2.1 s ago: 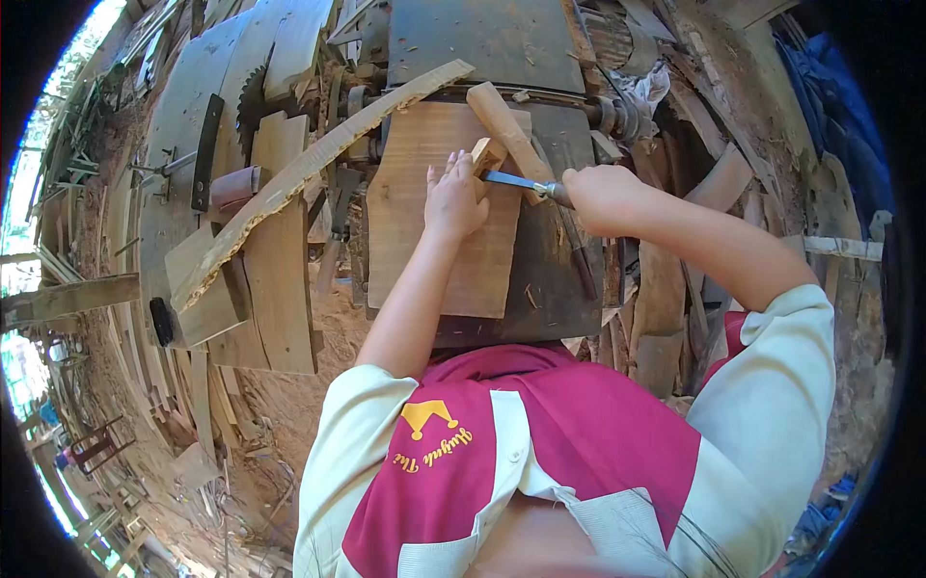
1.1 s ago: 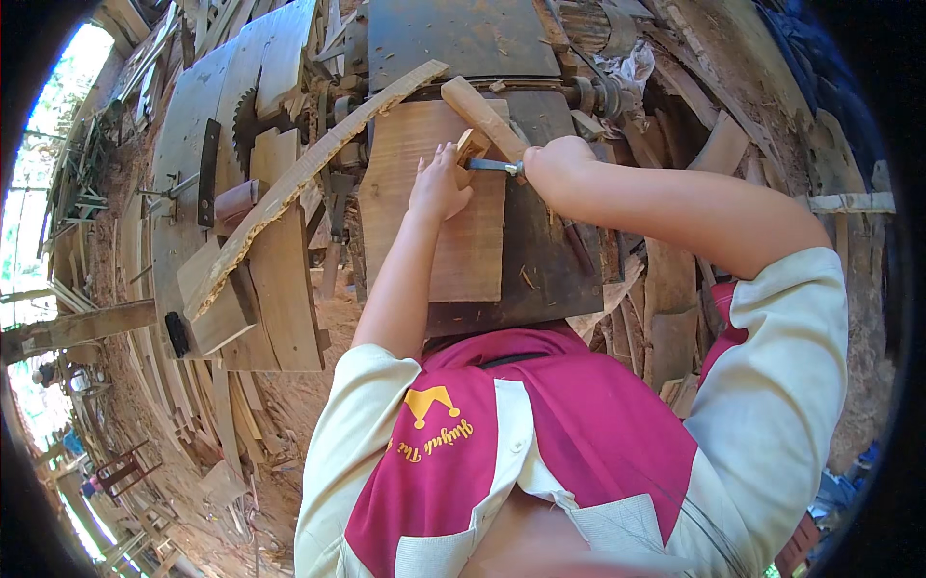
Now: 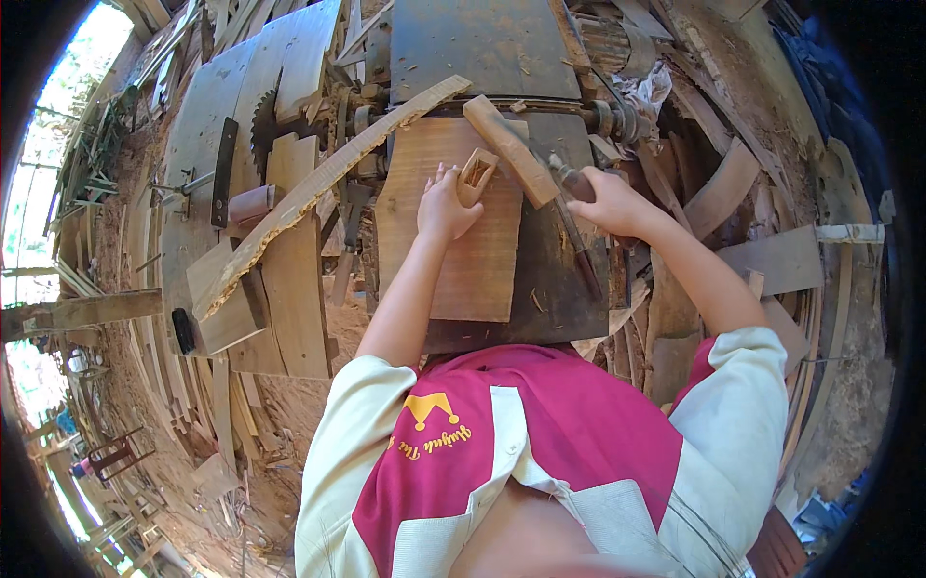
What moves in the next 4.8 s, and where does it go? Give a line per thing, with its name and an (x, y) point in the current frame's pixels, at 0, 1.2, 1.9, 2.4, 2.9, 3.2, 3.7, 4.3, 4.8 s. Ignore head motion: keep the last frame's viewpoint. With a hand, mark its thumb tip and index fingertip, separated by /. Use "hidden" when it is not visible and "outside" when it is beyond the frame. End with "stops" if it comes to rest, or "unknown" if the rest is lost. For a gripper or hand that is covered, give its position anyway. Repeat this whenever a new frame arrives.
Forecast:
small wooden block with a slot: (475, 176) (477, 176) (489, 183) (433, 183) (391, 220) (437, 210) (441, 213) stops
wide chisel with brown handle: (567, 176) (548, 188) (559, 218) (573, 225) (540, 233) (543, 237) (527, 230) (517, 219) (522, 237)
left hand: (476, 204)/(454, 168) (479, 205)/(456, 170) (479, 207)/(465, 170) (437, 209)/(412, 190) (391, 218)/(400, 218) (439, 237)/(414, 212) (445, 238)/(426, 207) stops
right hand: (573, 210)/(581, 186) (564, 208)/(573, 194) (564, 242)/(578, 235) (572, 245)/(572, 233) (543, 261)/(543, 247) (549, 265)/(546, 244) (553, 255)/(541, 219) (541, 237)/(535, 222) (543, 255)/(528, 246)

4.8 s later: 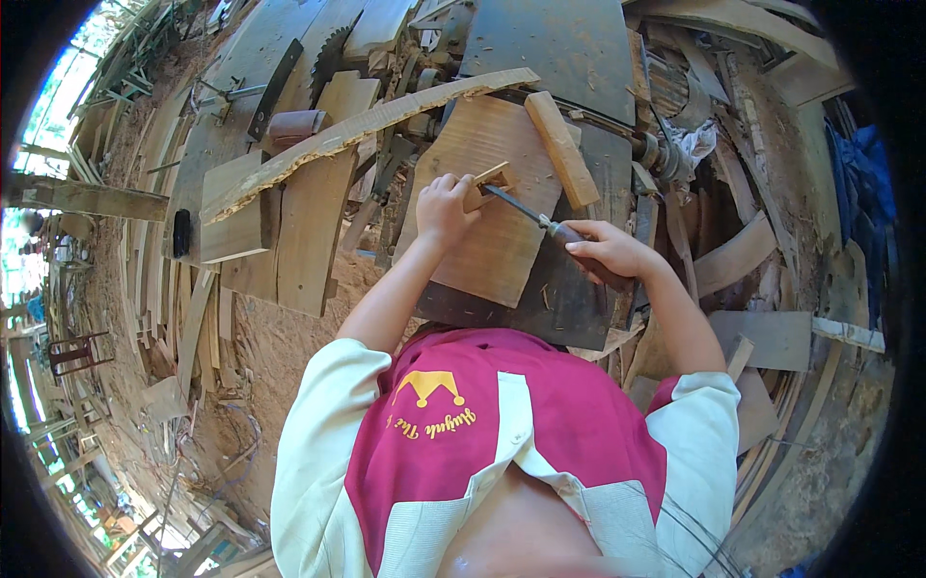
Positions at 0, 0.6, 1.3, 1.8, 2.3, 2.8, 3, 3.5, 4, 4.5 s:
wide chisel with brown handle: (554, 228) (559, 233) (555, 218) (546, 204) (542, 189) (532, 167) (538, 173) (522, 158) (510, 129) (511, 122)
thick wooden mallet stick: (561, 149) (561, 149) (561, 149) (561, 149) (561, 149) (561, 149) (561, 149) (561, 149) (561, 149) (575, 121)
left hand: (474, 211)/(470, 177) (469, 205)/(470, 174) (473, 206)/(471, 172) (476, 206)/(472, 172) (477, 208)/(470, 172) (479, 213)/(474, 176) (478, 211)/(475, 176) (482, 203)/(473, 172) (533, 137)/(514, 115) (533, 132)/(522, 108)
right hand: (570, 250)/(556, 240) (576, 253)/(559, 237) (568, 239)/(568, 228) (560, 220)/(565, 220) (558, 204)/(566, 201) (552, 168)/(564, 163) (553, 174)/(568, 178) (522, 158)/(552, 163) (540, 41)/(561, 55) (580, 155)/(594, 140)

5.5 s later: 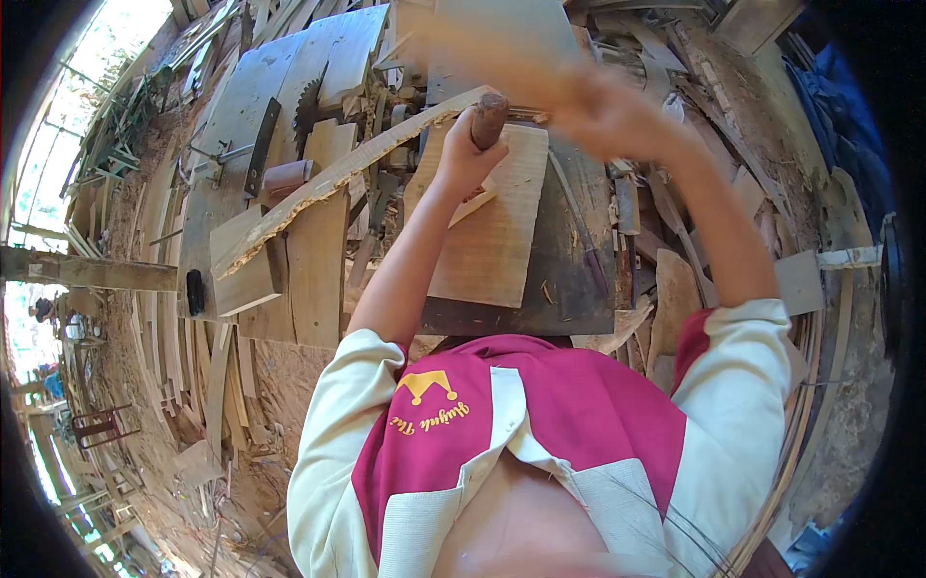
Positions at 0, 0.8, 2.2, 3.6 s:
wide chisel with brown handle: (485, 134) (477, 137) (462, 124) (429, 126)
thick wooden mallet stick: (506, 65) (517, 134) (529, 153) (529, 153)
left hand: (505, 142)/(495, 120) (498, 145)/(488, 124) (479, 113)/(461, 113) (446, 93)/(435, 111)
right hand: (559, 107)/(558, 79) (500, 147)/(523, 139) (475, 171)/(480, 179) (476, 174)/(481, 181)

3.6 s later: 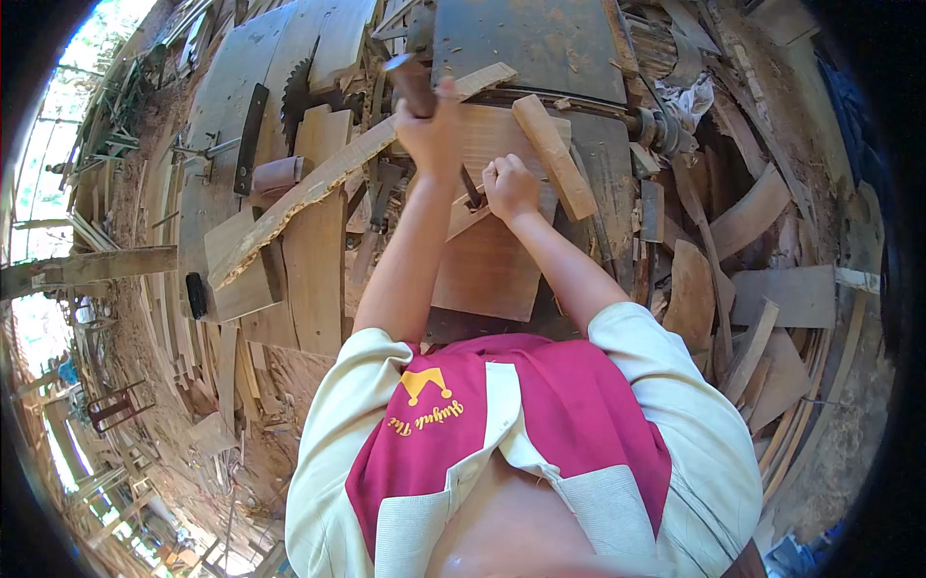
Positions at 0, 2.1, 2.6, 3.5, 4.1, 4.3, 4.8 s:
wide chisel with brown handle: (434, 123) (456, 142) (442, 167) (466, 141) (354, 193) (475, 194) (576, 250)
left hand: (455, 84)/(442, 104) (481, 137)/(474, 133) (469, 154)/(458, 151) (486, 140)/(478, 136) (354, 164)/(351, 167) (502, 218)/(478, 152) (467, 229)/(442, 197)
right hand: (490, 167)/(495, 174) (495, 161)/(497, 170) (495, 162)/(497, 170) (494, 164)/(497, 172) (472, 173)/(483, 155) (454, 236)/(443, 188) (577, 227)/(584, 228)

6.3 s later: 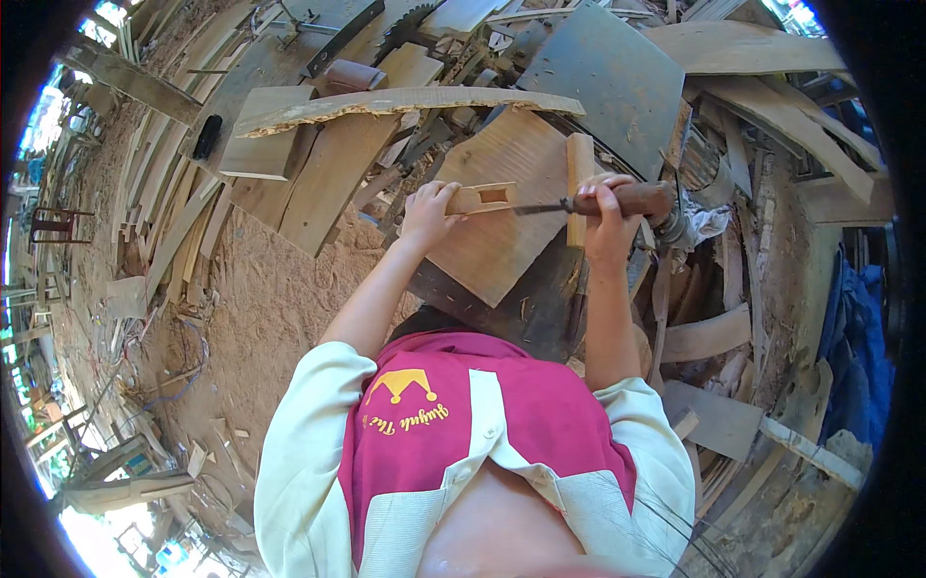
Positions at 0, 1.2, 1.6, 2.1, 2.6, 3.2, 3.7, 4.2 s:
wide chisel with brown handle: (579, 205) (521, 176) (511, 155) (542, 186) (520, 164) (529, 164) (536, 196) (527, 185)
left hand: (461, 220)/(455, 185) (456, 221)/(452, 185) (454, 219)/(453, 183) (486, 221)/(473, 186) (485, 223)/(471, 192) (486, 230)/(472, 198) (485, 225)/(473, 195) (485, 221)/(471, 190)
right hand: (595, 183)/(601, 185) (499, 180)/(507, 177) (489, 165)/(497, 162) (517, 182)/(523, 185) (497, 171)/(504, 171) (519, 159)/(527, 159) (528, 190)/(538, 192) (501, 181)/(507, 182)

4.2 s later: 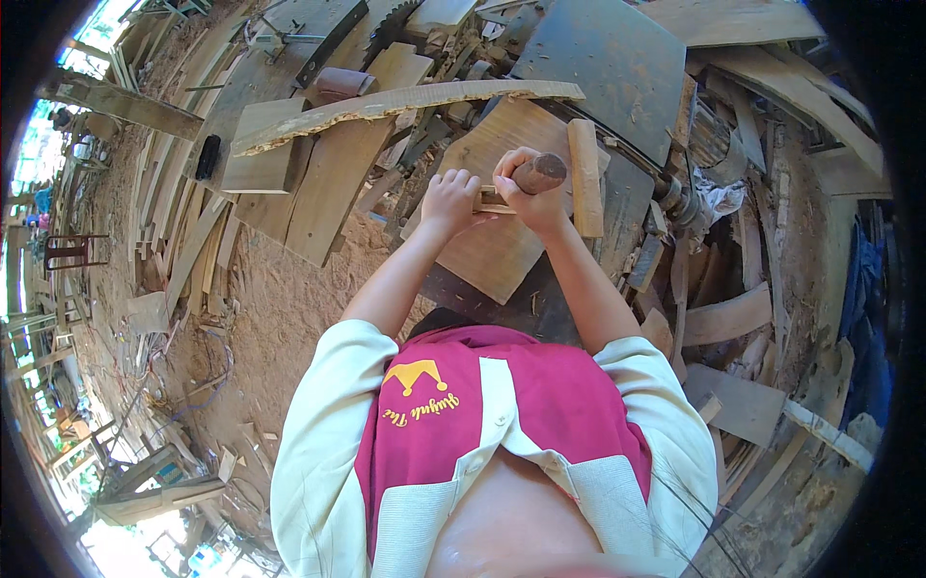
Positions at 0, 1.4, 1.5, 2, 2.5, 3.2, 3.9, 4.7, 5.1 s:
small wooden block with a slot: (486, 201) hidden hidden (505, 218) (505, 218) (505, 218) (505, 218) (490, 201) (487, 206)
wide chisel with brown handle: (524, 181) (536, 168) (539, 169) (546, 166) (533, 170) (538, 164) (533, 158) (510, 149) (556, 164)
thick wooden mallet stick: (586, 178) (607, 153) (666, 128) (752, 184) (595, 154) (607, 169) (576, 185) stops
left hand: (490, 217)/(473, 186) (575, 190)/(554, 170) (570, 189)/(549, 170) (570, 183)/(560, 168) (563, 190)/(548, 176) (566, 185)/(549, 172) (562, 181)/(548, 166) (491, 220)/(470, 195) (490, 222)/(469, 197)
right hand: (497, 179)/(503, 179) (615, 185)/(628, 166) (655, 175)/(664, 147) (684, 233)/(688, 177) (628, 224)/(633, 185) (596, 189)/(616, 181) (587, 146)/(591, 104) (510, 78)/(514, 96) (621, 115)/(615, 126)

